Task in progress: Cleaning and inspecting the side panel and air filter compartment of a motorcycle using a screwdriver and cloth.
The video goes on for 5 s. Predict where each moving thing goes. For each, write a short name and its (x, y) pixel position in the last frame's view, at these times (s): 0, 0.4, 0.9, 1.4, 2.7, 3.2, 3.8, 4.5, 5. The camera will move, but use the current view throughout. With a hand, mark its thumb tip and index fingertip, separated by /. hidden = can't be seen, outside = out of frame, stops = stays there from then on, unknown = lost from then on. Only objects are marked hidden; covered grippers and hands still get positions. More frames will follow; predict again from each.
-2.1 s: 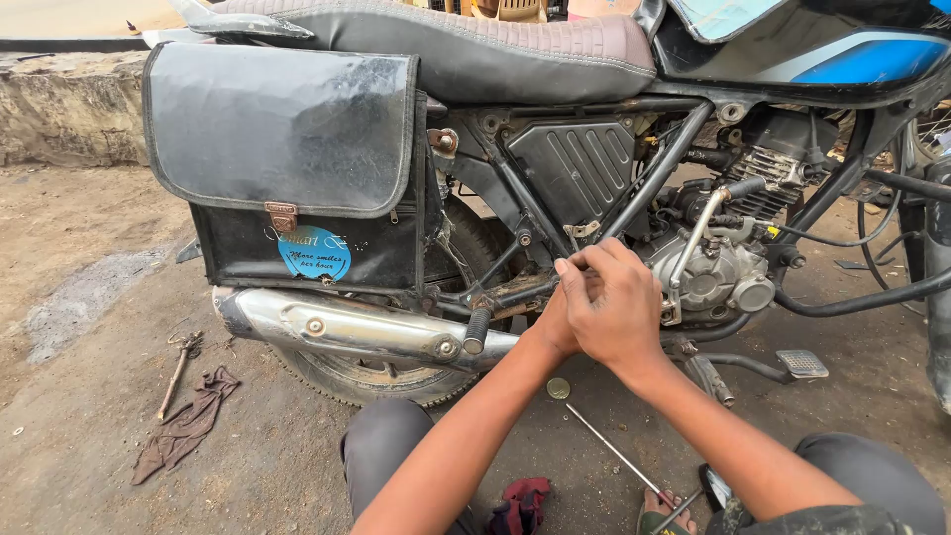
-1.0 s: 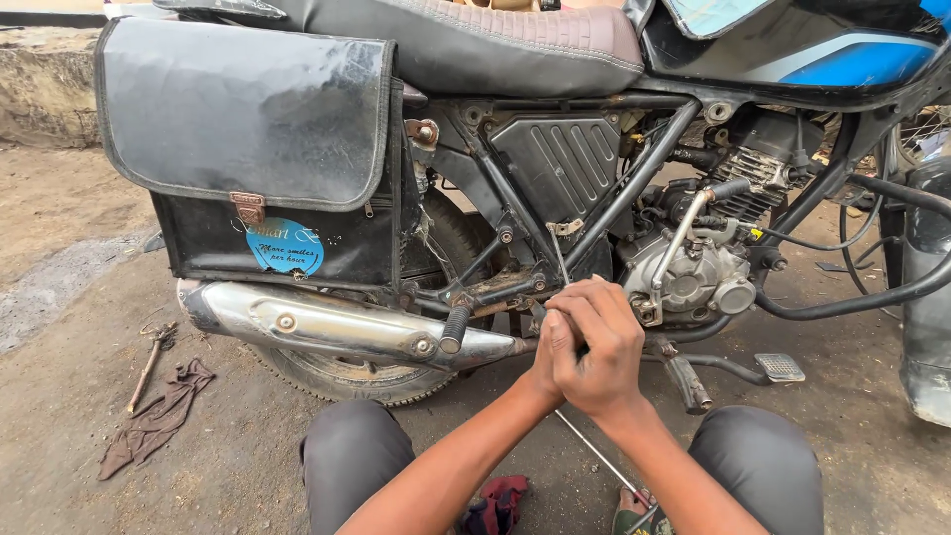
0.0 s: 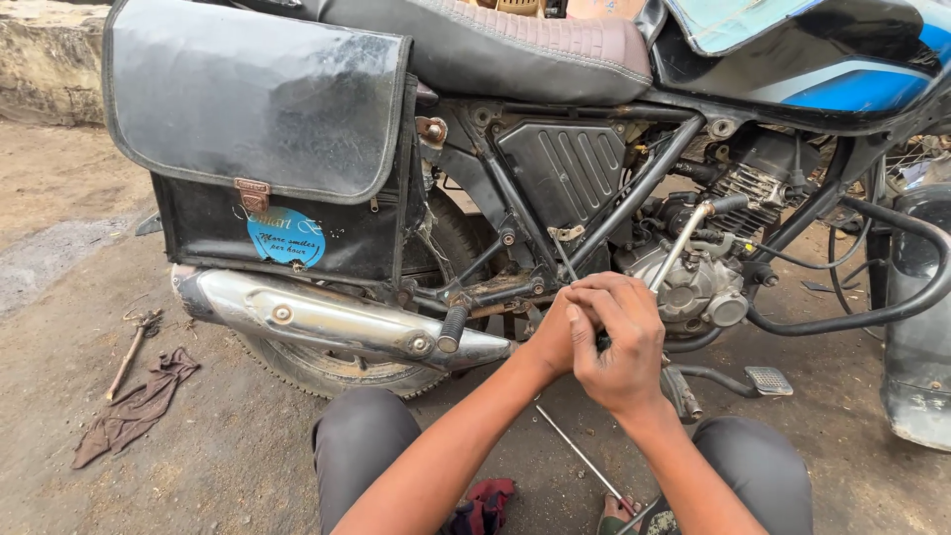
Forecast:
left hand: (625, 333)/(633, 307) (630, 337)/(607, 280) (621, 311)/(585, 317) (616, 322)/(607, 312) (621, 312)/(581, 316) (615, 342)/(598, 331) (635, 330)/(618, 324) (635, 325)/(594, 328) (607, 336)/(602, 323)
right hand: (575, 306)/(575, 293) (558, 317)/(551, 304) (519, 339)/(518, 328) (583, 308)/(585, 307) (534, 330)/(538, 330) (576, 332)/(571, 331) (564, 320)/(568, 319) (564, 327)/(565, 332) (540, 349)/(551, 340)

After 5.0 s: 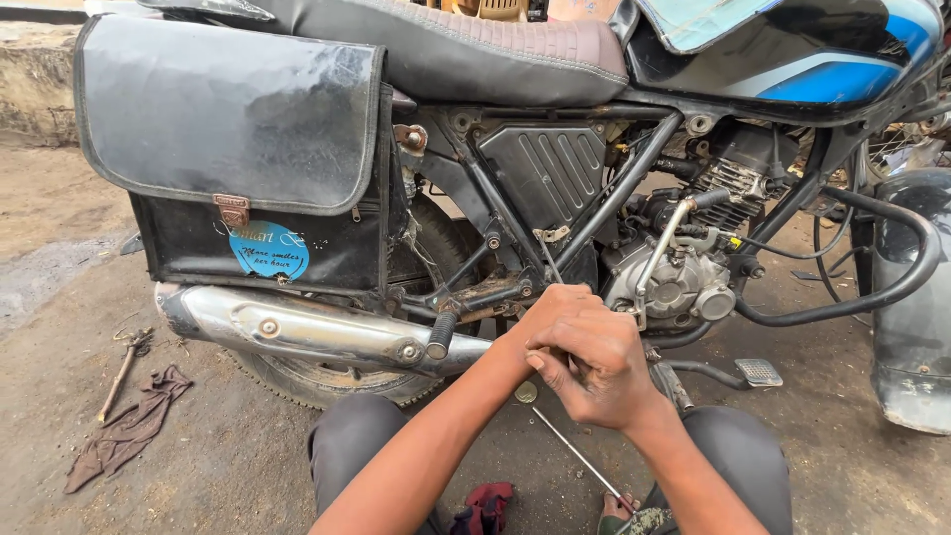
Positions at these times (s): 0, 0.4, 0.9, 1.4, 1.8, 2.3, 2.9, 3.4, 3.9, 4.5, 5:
green-handled screwdriver: (557, 276) (556, 272) (551, 283) (555, 275) (548, 275) (549, 263) (556, 278) (565, 308) (583, 310) (583, 308) (588, 270)
left hand: (599, 340)/(594, 327) (574, 308)/(585, 283) (568, 312)/(584, 321) (587, 337)/(594, 320) (586, 331)/(588, 319) (588, 310)/(582, 306) (589, 312)/(575, 301) (586, 296)/(580, 296) (604, 306)/(597, 299) (605, 297)/(596, 295) (644, 323)/(642, 286)
right hand: (528, 357)/(538, 347) (555, 298)/(555, 287) (521, 310)/(519, 301) (539, 301)/(537, 295) (528, 313)/(528, 299) (530, 313)/(525, 297) (541, 313)/(535, 304) (544, 358)/(545, 356) (563, 366)/(568, 362) (562, 364)/(568, 361) (595, 297)/(604, 238)

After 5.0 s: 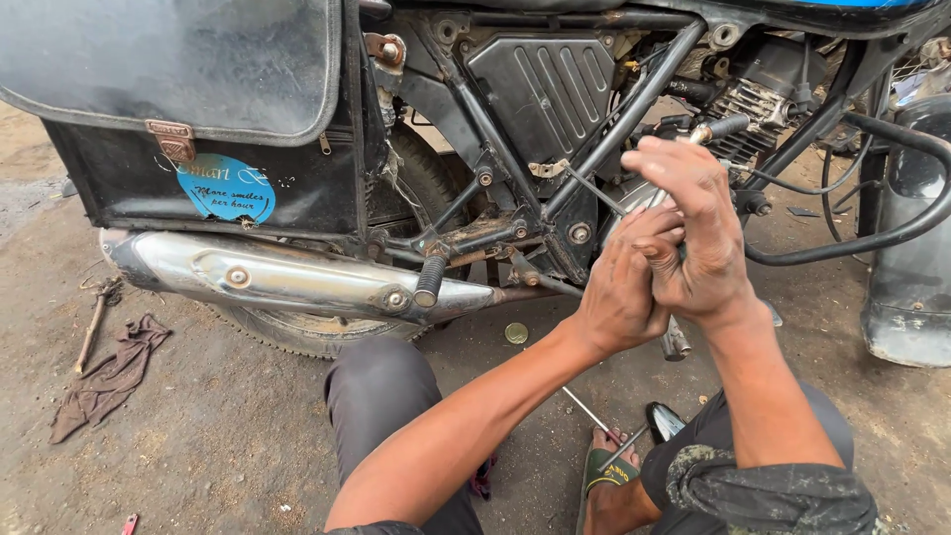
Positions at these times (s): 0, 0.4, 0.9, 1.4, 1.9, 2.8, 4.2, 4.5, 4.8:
green-handled screwdriver: (617, 210) (599, 207) (583, 178) (593, 198) (609, 200) (598, 182) (594, 165) (601, 188) (626, 277)
left hand: (671, 270)/(675, 228) (681, 229)/(664, 221) (673, 198)/(664, 194) (683, 258)/(676, 231) (673, 250)/(660, 220) (648, 217)/(642, 201) (656, 198)/(640, 207) (653, 262)/(642, 234) (653, 309)/(634, 302)
right hand: (634, 241)/(648, 167) (621, 220)/(614, 166) (620, 192)/(600, 186) (652, 206)/(632, 200) (672, 207)/(643, 205) (609, 226)/(582, 223) (621, 187)/(596, 186) (624, 219)/(608, 215) (634, 203)/(627, 209)

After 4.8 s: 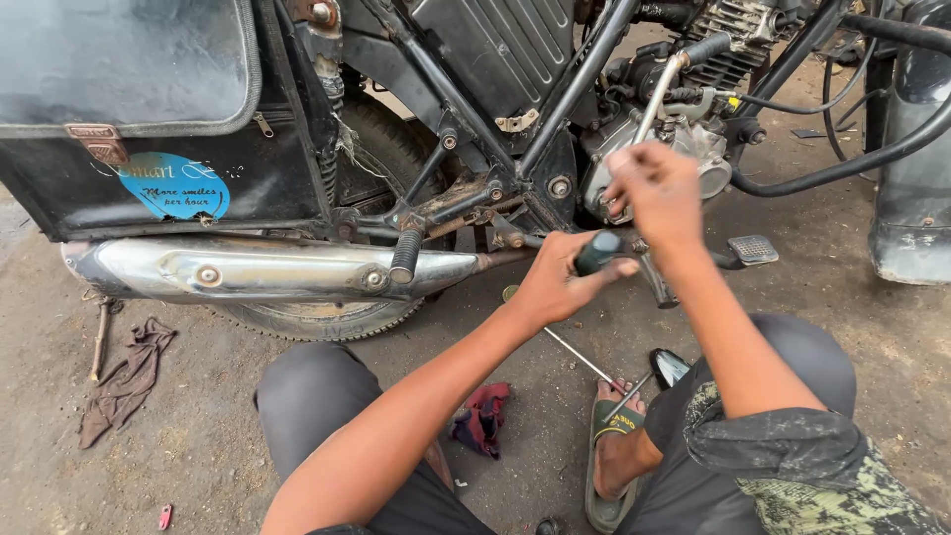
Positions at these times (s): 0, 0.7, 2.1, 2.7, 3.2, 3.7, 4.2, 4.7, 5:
green-handled screwdriver: (606, 238) (471, 424) stops
red and navy cloth: (481, 418) (487, 364) (489, 87) outside (422, 7) (425, 1) outside outside outside
left hand: (637, 270)/(619, 263) (517, 356)/(510, 356) (460, 97)/(438, 91) (452, 13)/outside (365, 17)/outside (426, 56)/outside (432, 52)/(417, 2) (443, 74)/(415, 9) (454, 77)/(423, 33)
right hand: (610, 156)/(605, 164) (533, 367)/(531, 373) (547, 91)/(562, 70) (472, 30)/outside (477, 36)/(465, 1) (456, 40)/outside (507, 36)/outside (490, 40)/outside (455, 60)/(463, 3)

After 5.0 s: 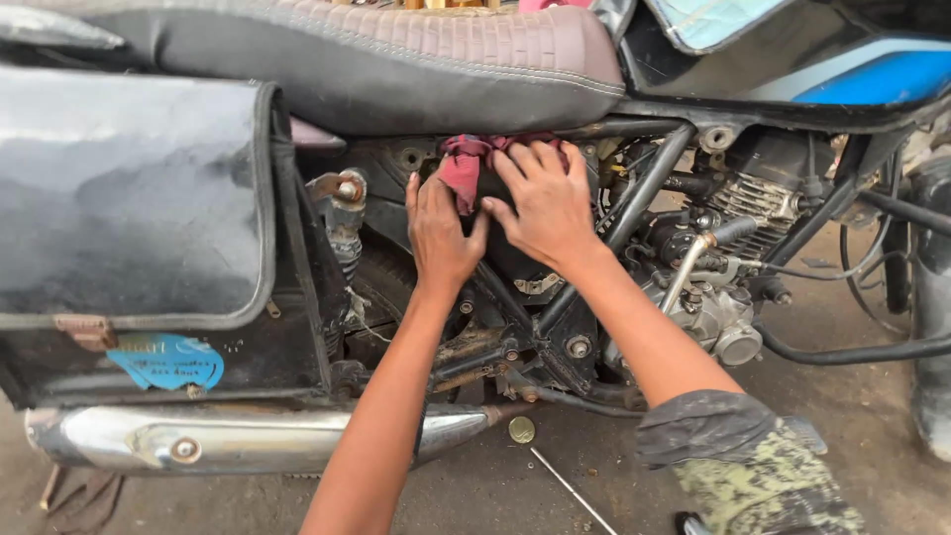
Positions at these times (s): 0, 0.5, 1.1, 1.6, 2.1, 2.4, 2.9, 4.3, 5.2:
red and navy cloth: (483, 160) (530, 174) (551, 196) (581, 226) (570, 263) (580, 178) (557, 243) (585, 232) (593, 270)
left hand: (482, 211)/(454, 173) (467, 214)/(443, 161) (461, 214)/(448, 167) (465, 218)/(450, 168) (470, 216)/(456, 168) (469, 211)/(453, 166) (481, 217)/(467, 170) (631, 312)/(585, 259) (620, 361)/(594, 308)
right hand: (487, 205)/(498, 154) (543, 183)/(598, 151) (534, 217)/(600, 181) (597, 265)/(592, 252) (612, 204)/(580, 212) (572, 170)/(596, 147) (578, 230)/(622, 194) (601, 237)/(610, 209) (606, 203)/(621, 179)

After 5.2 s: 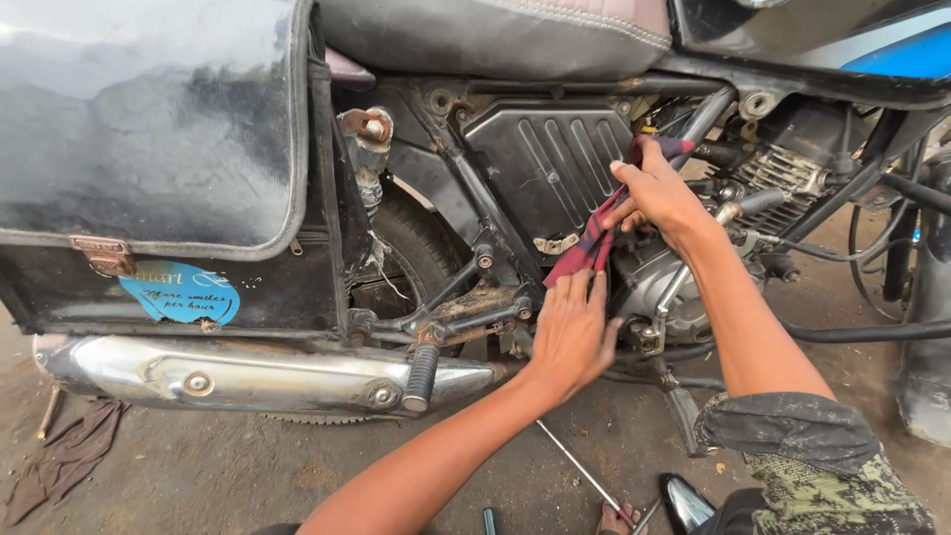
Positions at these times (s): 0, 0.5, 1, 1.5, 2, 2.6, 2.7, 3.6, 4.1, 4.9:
red and navy cloth: (599, 233) (633, 176) (645, 168) (608, 226) (592, 214) (576, 232) (565, 233) (464, 231) (536, 135) (524, 129)
left hand: (618, 325)/(596, 272) (623, 272)/(579, 246) (557, 285)/(566, 258) (545, 310)/(551, 296) (552, 289)/(552, 274) (516, 263)/(523, 277) (509, 254)/(517, 256) (385, 174)/(402, 192) (506, 132)/(485, 106) (495, 135)/(486, 116)
right hand: (618, 165)/(635, 142) (597, 172)/(619, 152) (570, 197)/(635, 164) (619, 216)/(629, 205) (621, 148)/(607, 195) (574, 206)/(575, 211) (575, 208)/(571, 218) (530, 313)/(523, 276) (558, 177)/(595, 88) (512, 167)/(514, 94)

